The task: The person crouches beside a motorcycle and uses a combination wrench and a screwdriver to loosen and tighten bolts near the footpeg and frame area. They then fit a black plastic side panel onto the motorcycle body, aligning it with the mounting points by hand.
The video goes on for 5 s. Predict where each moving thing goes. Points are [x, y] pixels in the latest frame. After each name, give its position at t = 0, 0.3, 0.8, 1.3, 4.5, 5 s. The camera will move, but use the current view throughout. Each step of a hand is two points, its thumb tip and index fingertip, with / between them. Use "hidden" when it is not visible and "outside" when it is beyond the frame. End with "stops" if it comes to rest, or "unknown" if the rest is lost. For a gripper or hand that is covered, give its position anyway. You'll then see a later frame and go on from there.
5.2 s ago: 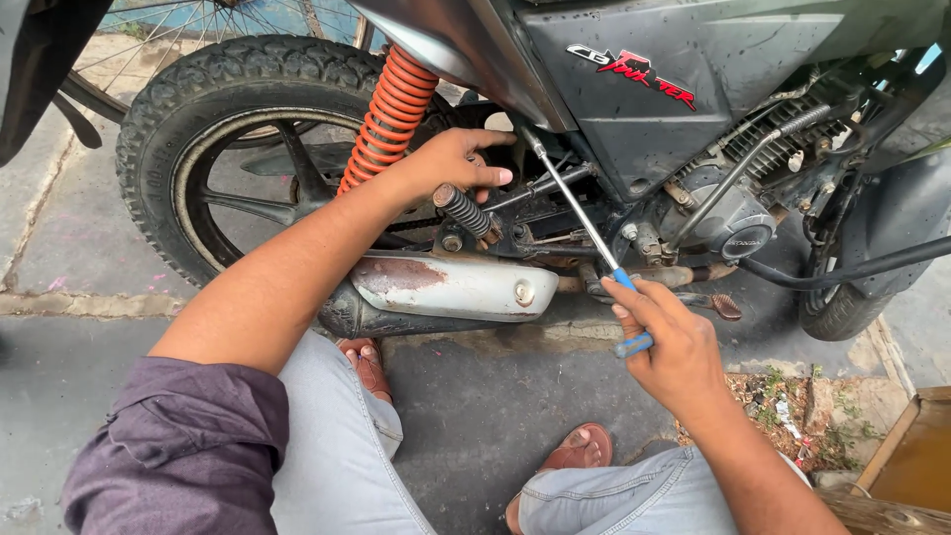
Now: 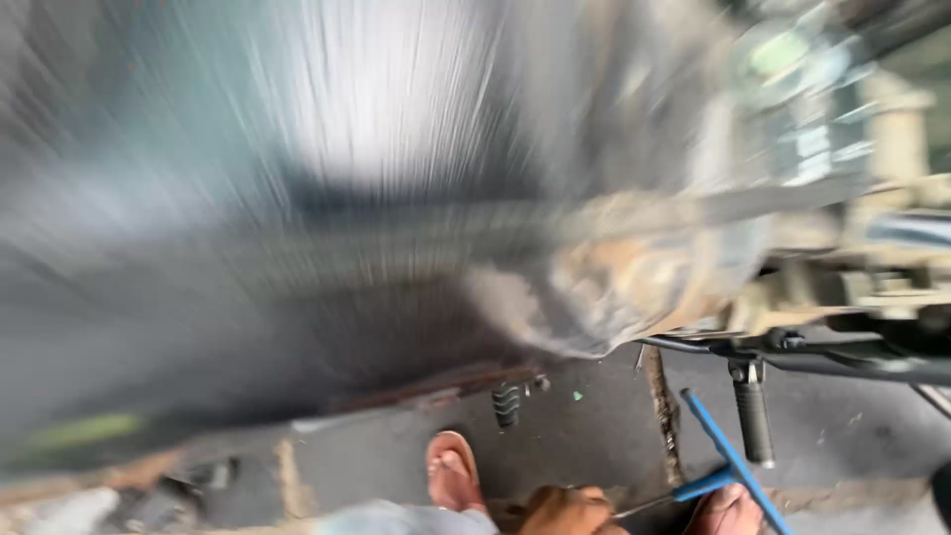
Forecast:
blue T-handle socket wrench: hidden [690, 479] [713, 460] [687, 482] [593, 409] [606, 410]

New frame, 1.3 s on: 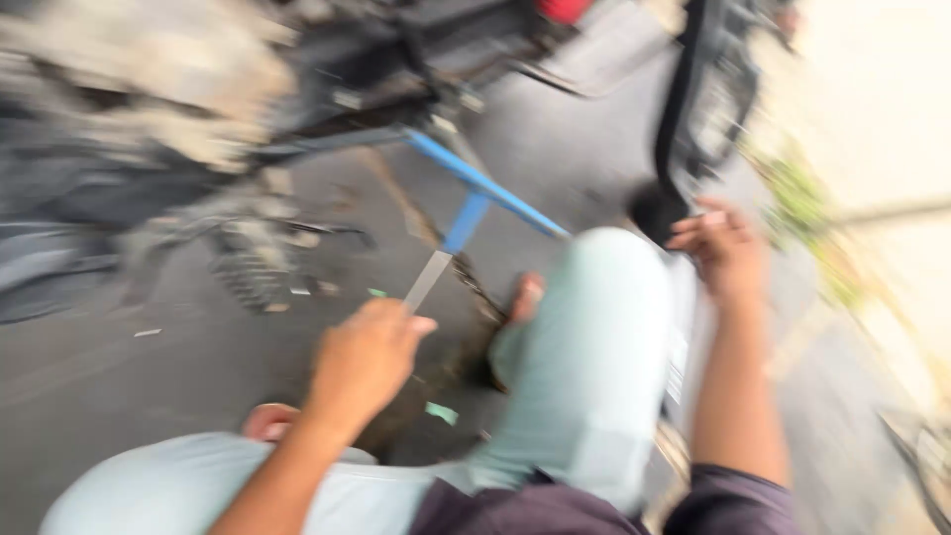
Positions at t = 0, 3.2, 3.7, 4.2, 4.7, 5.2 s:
blue T-handle socket wrench: [441, 260] [371, 298] [382, 291] [378, 297] stops
black plastic motorcycle side panel: hidden hidden hidden outside [438, 88] [345, 89]
left hand: [427, 321]/[402, 326] [366, 284]/[364, 276] [380, 274]/[376, 267] [340, 184]/[350, 178] outside outside

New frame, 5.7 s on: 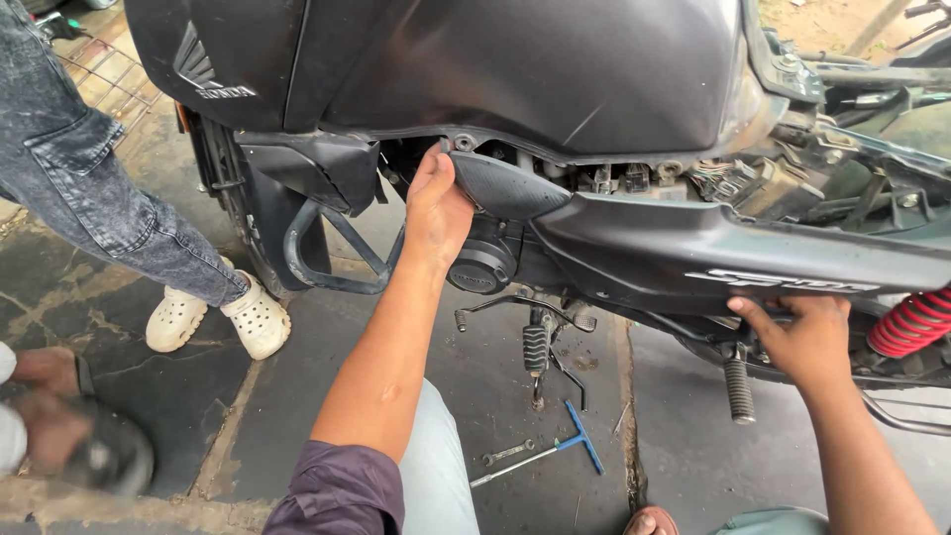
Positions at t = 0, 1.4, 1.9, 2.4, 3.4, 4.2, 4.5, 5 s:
black plastic motorcycle side panel: [669, 253] [665, 242] [667, 228] [655, 231] [617, 255] [660, 210] [644, 208] [643, 227]
left hand: [439, 154]/[458, 136] [435, 151]/[440, 123] [468, 153]/[448, 107] [477, 141]/[458, 105] [489, 134]/[474, 87] [459, 143]/[452, 106] [440, 138]/[435, 114] [412, 176]/[409, 177]
right hand: [731, 310]/[767, 313] [729, 304]/[765, 307] [733, 293]/[767, 294] [777, 296]/[793, 305] [778, 280]/[798, 285] [909, 211]/outside [868, 207]/[941, 182] [896, 258]/[947, 243]

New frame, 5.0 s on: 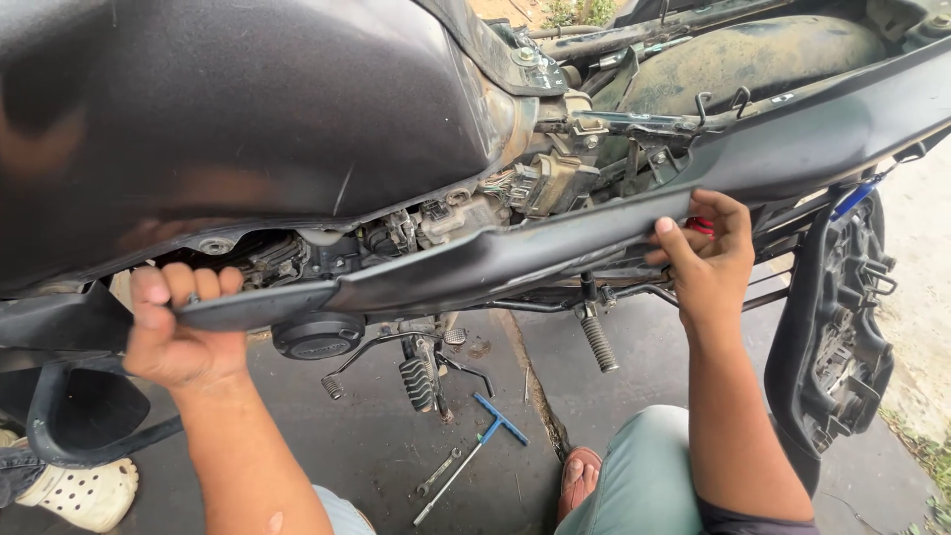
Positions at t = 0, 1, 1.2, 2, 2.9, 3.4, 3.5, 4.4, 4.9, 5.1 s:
black plastic motorcycle side panel: [453, 270] [447, 272] [451, 263] [457, 320] [459, 368] [492, 254] [500, 248] [507, 323] [490, 260] [462, 275]
left hand: [160, 313]/[163, 308] [163, 251]/[171, 267] [165, 251]/[179, 238] [131, 292]/[169, 328] [157, 292]/[196, 302] [194, 257]/[224, 237] [233, 256]/[218, 209] [275, 477]/[261, 443] [232, 308]/[189, 279] [199, 292]/[162, 268]
right hand: [666, 219]/[697, 192] [638, 242]/[673, 189] [618, 255]/[640, 224] [635, 325]/[636, 305] [615, 430]/[617, 415] [638, 264]/[653, 229] [642, 253]/[655, 223] [651, 277]/[664, 243] [650, 251]/[718, 218] [655, 254]/[756, 209]

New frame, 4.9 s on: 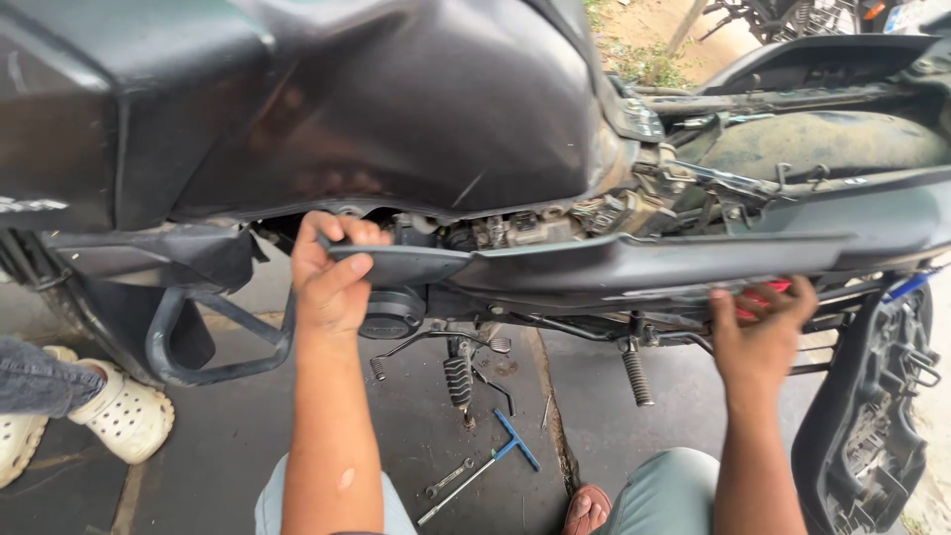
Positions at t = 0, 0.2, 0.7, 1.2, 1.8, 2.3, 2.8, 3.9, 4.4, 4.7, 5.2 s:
black plastic motorcycle side panel: [580, 272] [562, 277] [550, 290] [536, 255] [538, 250] [531, 249] [532, 249] [530, 239] [647, 236] [628, 242] [532, 261]
left hand: [368, 266]/[338, 235] [343, 247]/[315, 222] [351, 247]/[318, 220] [341, 229]/[304, 205] [360, 238]/[326, 198] [365, 244]/[334, 189] [361, 241]/[337, 190] [361, 241]/[319, 186] unknown
right hand: [717, 296]/[786, 277] [731, 295]/[841, 267] [581, 277]/[609, 215] [567, 242]/[571, 222] [572, 237]/[584, 209] [560, 242]/[580, 215] [550, 240]/[570, 215] [552, 224]/[600, 192] [568, 239]/[602, 204] [559, 226]/[595, 198] [437, 225]/[461, 226]

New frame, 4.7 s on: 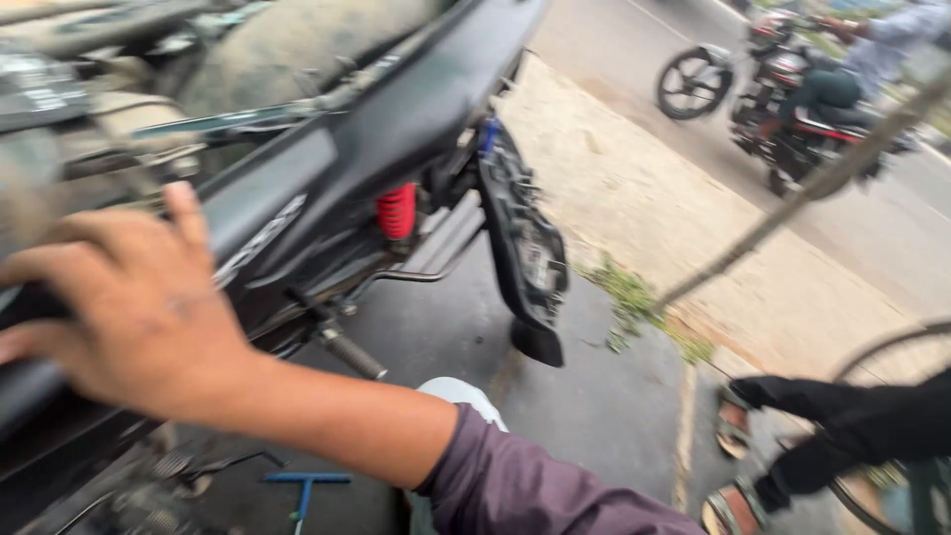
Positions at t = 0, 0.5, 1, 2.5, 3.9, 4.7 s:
black plastic motorcycle side panel: [156, 290] outside outside outside outside [13, 392]
right hand: outside/[15, 274] outside outside [27, 364]/[64, 294] outside/[30, 271] outside

